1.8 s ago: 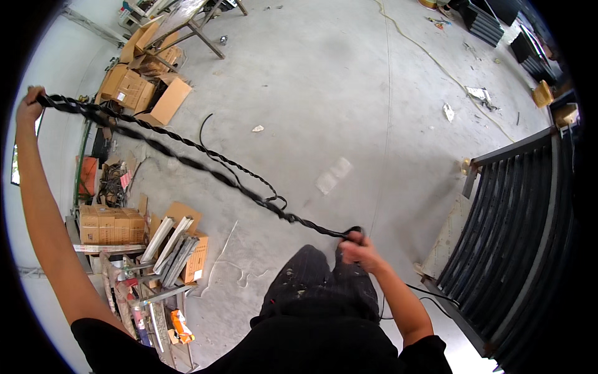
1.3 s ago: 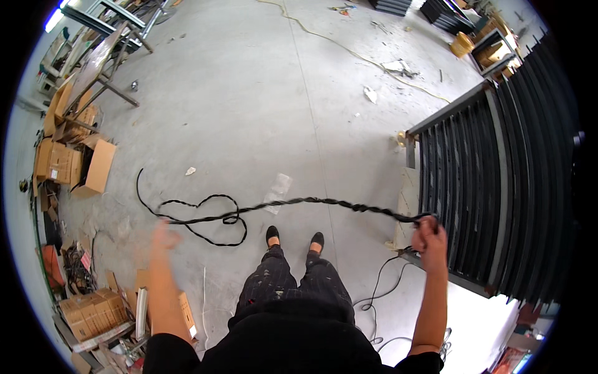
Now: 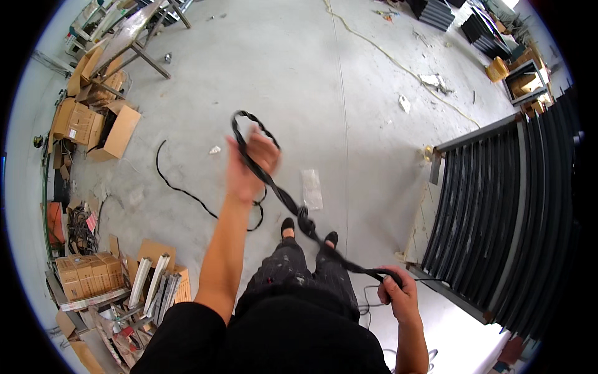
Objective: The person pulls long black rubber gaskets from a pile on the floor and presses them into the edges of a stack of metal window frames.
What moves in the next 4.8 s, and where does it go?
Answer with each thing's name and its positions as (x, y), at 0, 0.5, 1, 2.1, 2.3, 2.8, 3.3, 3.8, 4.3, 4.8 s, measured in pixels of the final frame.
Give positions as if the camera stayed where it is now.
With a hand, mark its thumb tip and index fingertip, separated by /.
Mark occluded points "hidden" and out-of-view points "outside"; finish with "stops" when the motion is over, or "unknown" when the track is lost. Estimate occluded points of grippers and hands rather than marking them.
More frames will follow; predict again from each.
long black rubber gasket: (290, 203) (326, 240) (329, 233) (283, 210) (295, 218) (294, 217) (256, 203) (286, 248) (335, 224) (339, 209)
left hand: (238, 140)/(263, 141) (317, 187)/(317, 201) (313, 179)/(319, 201) (181, 130)/(184, 151) (167, 126)/(168, 143) (190, 121)/(187, 137) (235, 156)/(233, 170) (209, 245)/(209, 246) (230, 264)/(229, 267) unknown
right hand: (383, 279)/(377, 273) (364, 284)/(367, 272) (339, 245)/(341, 239) (349, 250)/(355, 248) (395, 269)/(398, 269) (415, 296)/(423, 285) (266, 221)/(264, 229) (343, 249)/(336, 252) (425, 233)/(414, 237) (341, 223)/(332, 224)

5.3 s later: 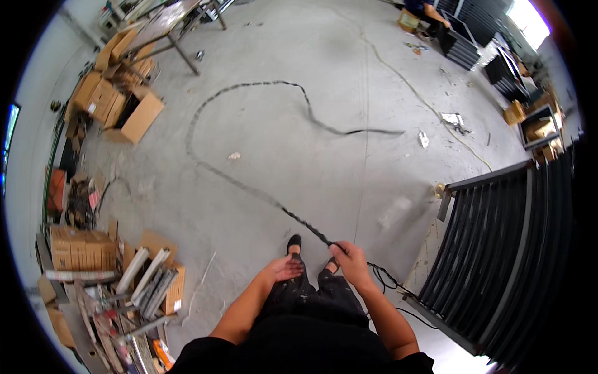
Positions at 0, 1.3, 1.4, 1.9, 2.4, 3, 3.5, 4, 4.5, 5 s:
long black rubber gasket: (308, 227) (305, 257) (264, 302) (247, 323) (271, 326) (202, 348) (281, 327) (302, 291) (320, 302) (333, 307)
left hand: (287, 253)/(296, 261) (287, 296)/(299, 301) (268, 309)/(282, 312) (261, 336)/(275, 335) (300, 345)/(311, 342) (288, 339)/(299, 338) (302, 335)/(306, 343) (298, 331)/(303, 336) (307, 335)/(309, 342) (316, 340)/(318, 345)
right hand: (332, 250)/(331, 248) (324, 197)/(318, 192) (223, 254)/(222, 242) (204, 287)/(202, 273) (232, 292)/(222, 281) (228, 344)/(214, 332) (252, 288)/(246, 282) (310, 232)/(307, 233) (334, 241)/(332, 247) (342, 256)/(343, 260)

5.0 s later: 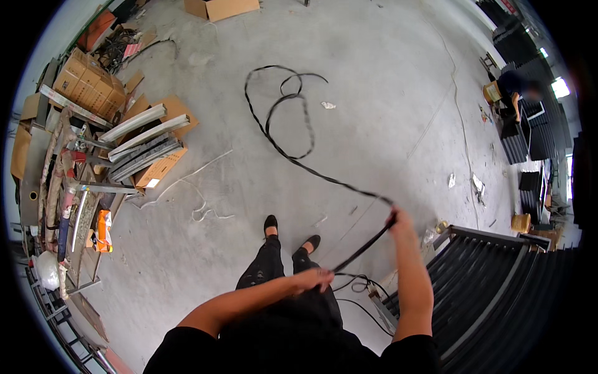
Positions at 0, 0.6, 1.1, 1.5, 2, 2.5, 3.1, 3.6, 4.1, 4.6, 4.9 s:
long black rubber gasket: (366, 246) (378, 215) (405, 194) (402, 214) (365, 215) (336, 259) (332, 287) (484, 238) (326, 214) (329, 227) (310, 237)
left hand: (336, 274)/(332, 282) (336, 249)/(340, 256) (309, 245)/(315, 249) (260, 230)/(267, 234) (273, 233)/(279, 237) (334, 227)/(334, 232) (232, 229)/(236, 229) outside (233, 169)/(235, 177) (277, 207)/(286, 213) (302, 185)/(314, 195)
right hand: (392, 204)/(392, 207) (417, 165)/(415, 164) (431, 165)/(427, 165) (422, 191)/(417, 192) (377, 237)/(377, 233) (353, 281)/(346, 276) (432, 316)/(430, 312) (416, 288)/(412, 286) (385, 275)/(381, 278) (385, 281)/(381, 283) (383, 281)/(382, 280)

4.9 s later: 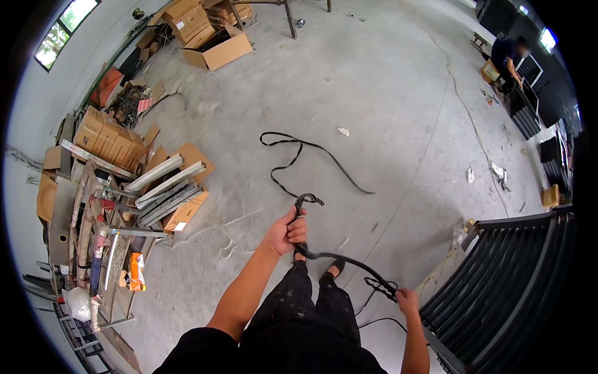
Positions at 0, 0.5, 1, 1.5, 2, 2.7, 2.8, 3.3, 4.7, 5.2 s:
long black rubber gasket: (313, 255) (344, 236) (354, 193) (369, 207) (363, 255) (352, 244) (359, 243) (334, 195) (279, 251) (304, 176)
left hand: (293, 208)/(303, 214) (335, 246)/(340, 261) (328, 246)/(329, 262) (328, 247)/(327, 263) (320, 269)/(315, 281) (311, 256)/(306, 267) (320, 261)/(314, 272) (314, 256)/(309, 267) (284, 227)/(285, 238) (285, 109)/(289, 122)
right hand: (399, 291)/(399, 291) (357, 228)/(341, 223) (385, 114)/(381, 109) (404, 157)/(398, 159) (387, 234)/(387, 235) (365, 210)/(365, 210) (394, 211)/(394, 211) (350, 217)/(347, 214) unknown

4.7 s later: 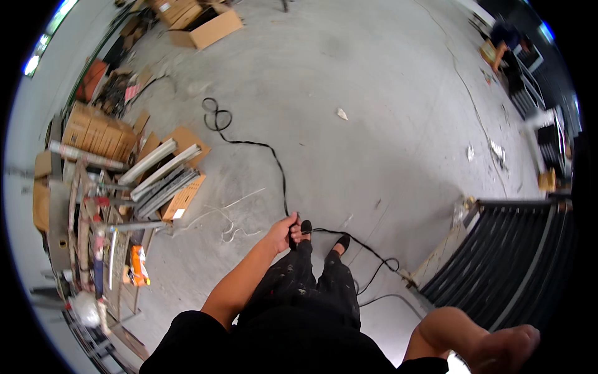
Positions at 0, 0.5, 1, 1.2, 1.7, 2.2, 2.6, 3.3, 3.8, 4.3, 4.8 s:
long black rubber gasket: (292, 238) (318, 158) (394, 119) (379, 163) (379, 163) (379, 163) (428, 234) (460, 273) (462, 291) (452, 309) (448, 317)
left hand: (294, 212)/(297, 223) (295, 85)/(301, 100) (301, 24)/(300, 27) (282, 179)/(288, 186) (361, 265)/(360, 268) (362, 284)/(360, 288) (389, 279)/(386, 283) (446, 351)/(438, 360) outside (418, 350)/(413, 351) (428, 300)/(434, 290)

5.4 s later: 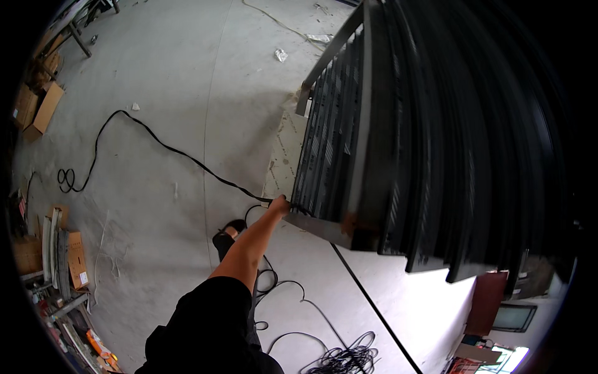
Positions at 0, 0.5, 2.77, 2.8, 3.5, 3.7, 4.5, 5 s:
long black rubber gasket: (257, 197) (267, 147) (301, 208) (313, 212) (334, 304) (342, 306) (306, 276) (320, 341)
left hand: (290, 204)/(284, 202) (297, 217)/(303, 217) (317, 248)/(328, 255) (319, 248)/(330, 254) (332, 316)/(338, 320) (352, 323)/(359, 330) outside (320, 270)/(329, 281)
right hand: outside outside outside outside outside outside (326, 298)/(317, 303) outside

